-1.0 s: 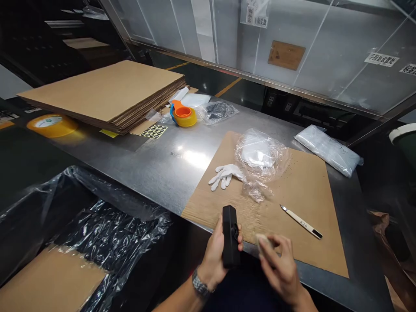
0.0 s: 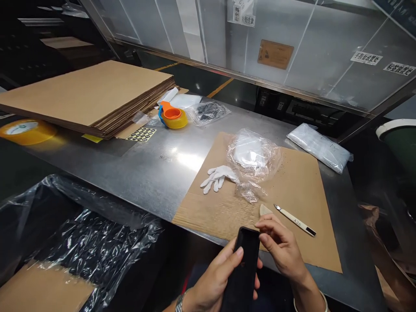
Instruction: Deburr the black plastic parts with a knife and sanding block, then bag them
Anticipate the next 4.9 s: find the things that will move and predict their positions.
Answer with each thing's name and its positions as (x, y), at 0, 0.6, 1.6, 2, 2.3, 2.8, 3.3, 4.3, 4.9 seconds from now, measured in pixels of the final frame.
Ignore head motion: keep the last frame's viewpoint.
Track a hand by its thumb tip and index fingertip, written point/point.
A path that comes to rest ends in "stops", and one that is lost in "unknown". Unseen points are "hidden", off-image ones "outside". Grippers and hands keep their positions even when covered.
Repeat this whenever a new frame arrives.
black plastic shell: (242, 270) (246, 279) (220, 234) (211, 235) (208, 235) (207, 235) (206, 236) (193, 239) (190, 241)
utility knife: (295, 220) (295, 220) (261, 267) (238, 284) (233, 286) (231, 286) (231, 287) (228, 276) (223, 278)
left hand: (245, 246)/(253, 242) (248, 257)/(258, 253) (209, 217)/(228, 219) (195, 222)/(217, 217) (193, 222)/(215, 217) (189, 223)/(212, 217) (188, 225)/(210, 215) (172, 239)/(183, 218) (165, 244)/(170, 220)
right hand: (262, 236)/(256, 229) (262, 250)/(256, 246) (261, 266)/(252, 250) (237, 285)/(244, 307) (234, 288)/outside (231, 284)/outside (231, 283)/(243, 311) (241, 279)/(233, 273) (236, 279)/(230, 267)

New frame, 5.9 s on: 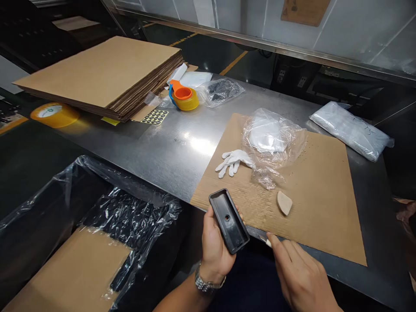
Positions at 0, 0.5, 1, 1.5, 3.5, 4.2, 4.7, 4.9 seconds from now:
black plastic shell: (229, 221) (229, 223) (228, 224) (228, 226) (236, 224) (255, 237) (255, 252) (262, 263)
utility knife: (269, 244) (266, 258) (266, 258) (267, 259) (289, 274) (316, 204) stops
left hand: (216, 204)/(232, 204) (215, 205)/(234, 206) (211, 209)/(223, 193) (211, 211)/(220, 193) (226, 203)/(242, 205) (254, 217)/(263, 228) (263, 228)/(278, 241) (260, 231)/(278, 258)
right hand: (278, 254)/(267, 236) (272, 262)/(264, 243) (273, 262)/(265, 243) (271, 265)/(265, 245) (274, 243)/(266, 262) (250, 272)/(244, 256) (252, 262)/(248, 263) (265, 233)/(260, 222)

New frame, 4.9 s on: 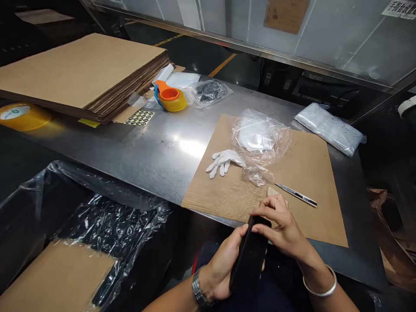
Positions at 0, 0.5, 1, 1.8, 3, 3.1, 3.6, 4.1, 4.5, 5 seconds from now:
black plastic shell: (250, 254) (249, 255) (250, 247) (250, 259) (243, 234) (242, 221) (244, 197) (247, 200) (250, 198) (245, 202)
small clear plastic bag: hidden hidden hidden hidden hidden hidden hidden hidden (259, 146) (257, 154)
left hand: (248, 224)/(264, 248) (249, 226)/(264, 246) (246, 222)/(255, 224) (249, 228)/(261, 243) (242, 213)/(257, 224) (240, 201)/(249, 208) (244, 184)/(246, 182) unknown
right hand: (252, 225)/(248, 216) (257, 227)/(249, 212) (253, 239)/(252, 213) (270, 233)/(262, 224) (269, 209)/(263, 207) (275, 193)/(270, 190) (270, 169)/(265, 169) (249, 194)/(251, 180) (266, 151)/(265, 149) unknown

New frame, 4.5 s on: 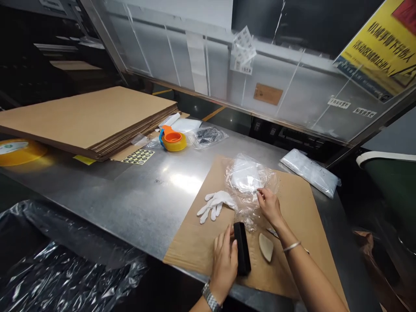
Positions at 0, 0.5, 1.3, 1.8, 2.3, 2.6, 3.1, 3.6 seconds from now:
black plastic shell: (242, 248) (236, 253) (236, 253) (236, 253) (236, 253) (241, 258) (240, 282) (236, 275)
small clear plastic bag: (250, 189) (248, 199) (243, 223) (244, 224) (238, 224) (231, 224) (227, 236) (221, 234)
left hand: (235, 241)/(232, 224) (222, 238)/(225, 222) (238, 215)/(238, 223) (241, 232)/(238, 236) (224, 232)/(230, 226) (215, 236)/(221, 233) (225, 251)/(226, 253) (221, 261)/(224, 255)

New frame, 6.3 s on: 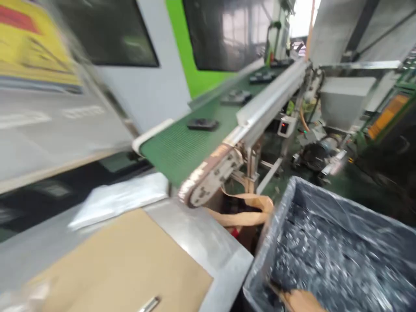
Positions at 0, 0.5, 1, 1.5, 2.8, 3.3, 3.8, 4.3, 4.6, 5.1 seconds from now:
black plastic shell: (202, 125) (206, 123) outside outside outside outside outside outside outside outside
utility knife: (149, 306) (149, 306) (149, 306) (149, 306) (149, 306) (149, 306) (149, 306) (149, 306) (140, 306) outside
right hand: (282, 296)/(281, 296) (190, 111)/(194, 108) unknown

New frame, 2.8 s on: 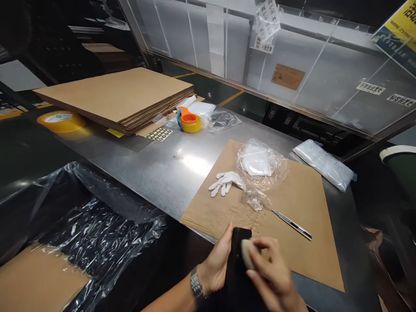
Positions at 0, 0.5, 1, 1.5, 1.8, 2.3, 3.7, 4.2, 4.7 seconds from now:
black plastic shell: (238, 262) (235, 274) (232, 256) (237, 245) (229, 244) (235, 273) (236, 293) (224, 238) (222, 238)
beige sanding block: (247, 253) (243, 256) (240, 289) (269, 231) (270, 222) stops
utility knife: (292, 224) (292, 224) (292, 224) (292, 224) (289, 222) (284, 227) (277, 252) (262, 271) (241, 297)
left hand: (234, 220)/(252, 228) (236, 228)/(249, 232) (231, 220)/(241, 229) (235, 226)/(237, 225) (237, 233)/(234, 227) (232, 233)/(251, 260) (239, 248)/(256, 288) (216, 212)/(234, 222) (211, 213)/(228, 210)
right hand: (259, 272)/(252, 249) (243, 277)/(230, 253) (246, 302)/(236, 278) (269, 237)/(269, 221) (286, 222)/(286, 216) (282, 231)/(278, 223) (257, 258)/(255, 259) (262, 275)/(251, 271) (232, 282)/(238, 309)

